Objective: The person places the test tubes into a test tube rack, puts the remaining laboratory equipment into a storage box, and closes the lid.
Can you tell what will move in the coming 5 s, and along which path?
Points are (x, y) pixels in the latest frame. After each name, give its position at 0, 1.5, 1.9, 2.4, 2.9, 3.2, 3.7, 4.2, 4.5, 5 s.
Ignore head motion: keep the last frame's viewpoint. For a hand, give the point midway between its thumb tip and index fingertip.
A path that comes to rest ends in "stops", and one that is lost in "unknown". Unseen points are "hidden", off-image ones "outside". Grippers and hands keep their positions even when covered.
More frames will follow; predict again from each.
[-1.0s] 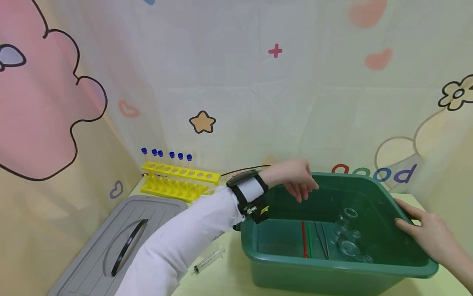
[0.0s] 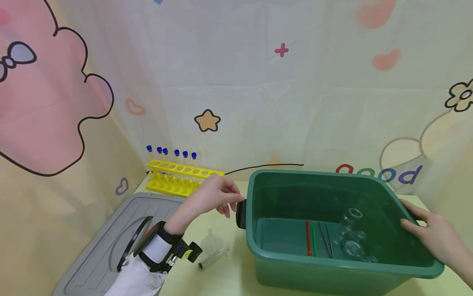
clear plastic syringe: (214, 258) (221, 253) (222, 253) (218, 245) (216, 198) (241, 184) (276, 175) (290, 167) (307, 172) (304, 206)
left hand: (245, 197) (216, 243) (218, 245) (217, 242) (222, 198) (245, 182) (276, 177) (289, 169) (305, 175) (300, 204)

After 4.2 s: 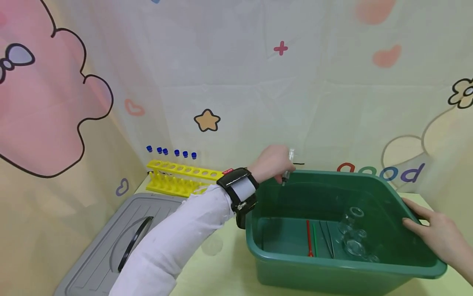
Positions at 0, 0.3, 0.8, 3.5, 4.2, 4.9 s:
clear plastic syringe: (288, 167) (307, 172) (305, 206) (302, 238) stops
left hand: (289, 168) (305, 174) (301, 203) unknown

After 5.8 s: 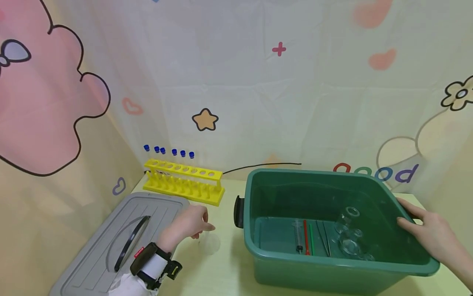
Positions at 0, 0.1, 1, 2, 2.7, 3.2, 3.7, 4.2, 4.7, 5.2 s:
clear plastic funnel: (210, 242) (210, 242) (209, 243) (204, 197) (233, 175) (273, 181) (290, 192) (293, 208) (286, 218) (280, 227)
left hand: (216, 222) (215, 224) (213, 225) (209, 187) (242, 165) (277, 164) (297, 171) (303, 182) (299, 190) (293, 197)

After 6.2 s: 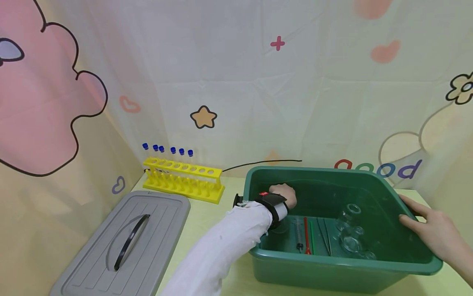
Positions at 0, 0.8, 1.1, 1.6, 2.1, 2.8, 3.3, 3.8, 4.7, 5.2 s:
gray box lid with black handle: (128, 242) (128, 242) (128, 242) (128, 242) (128, 242) (128, 242) (128, 242) (130, 245) (134, 244) (137, 233)
left hand: (289, 198) (291, 193) (291, 181) (262, 173) (214, 177) (159, 207) (152, 224) (145, 228) (143, 227) (142, 217)

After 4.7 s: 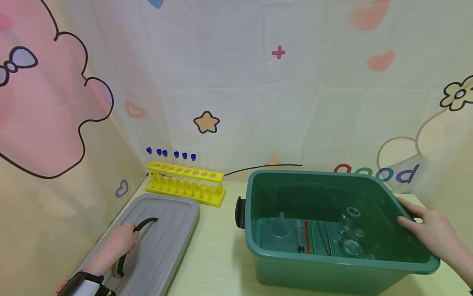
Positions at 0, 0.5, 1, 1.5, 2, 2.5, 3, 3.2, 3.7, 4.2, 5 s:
clear plastic syringe: (299, 237) (299, 237) (299, 237) (295, 237) (291, 236) (282, 236) (279, 240) hidden hidden hidden hidden
clear plastic funnel: (280, 226) (280, 226) (280, 226) (276, 226) (270, 226) (263, 226) hidden hidden hidden hidden hidden
gray box lid with black handle: (137, 246) (141, 234) (155, 221) (172, 214) (189, 209) (208, 204) (232, 202) (242, 204) (262, 206) (279, 207) (302, 208)
green plastic storage box: (336, 230) (336, 230) (335, 231) (330, 231) (323, 231) (313, 230) (308, 230) (302, 274) stops
left hand: (147, 229) (146, 219) (158, 205) (174, 194) (189, 184) (204, 179) (229, 177) (238, 180) (259, 182) (275, 185) (295, 187)
right hand: (390, 202) (390, 202) (390, 202) (384, 203) (376, 202) (365, 201) (359, 201) (358, 200) (363, 196) (371, 194) (373, 200)

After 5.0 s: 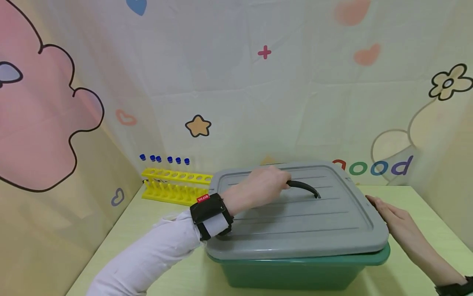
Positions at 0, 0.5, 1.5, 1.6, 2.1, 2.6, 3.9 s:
left hand: (286, 186) (289, 192) (257, 197) (246, 196) (248, 200) (257, 193) (227, 190)

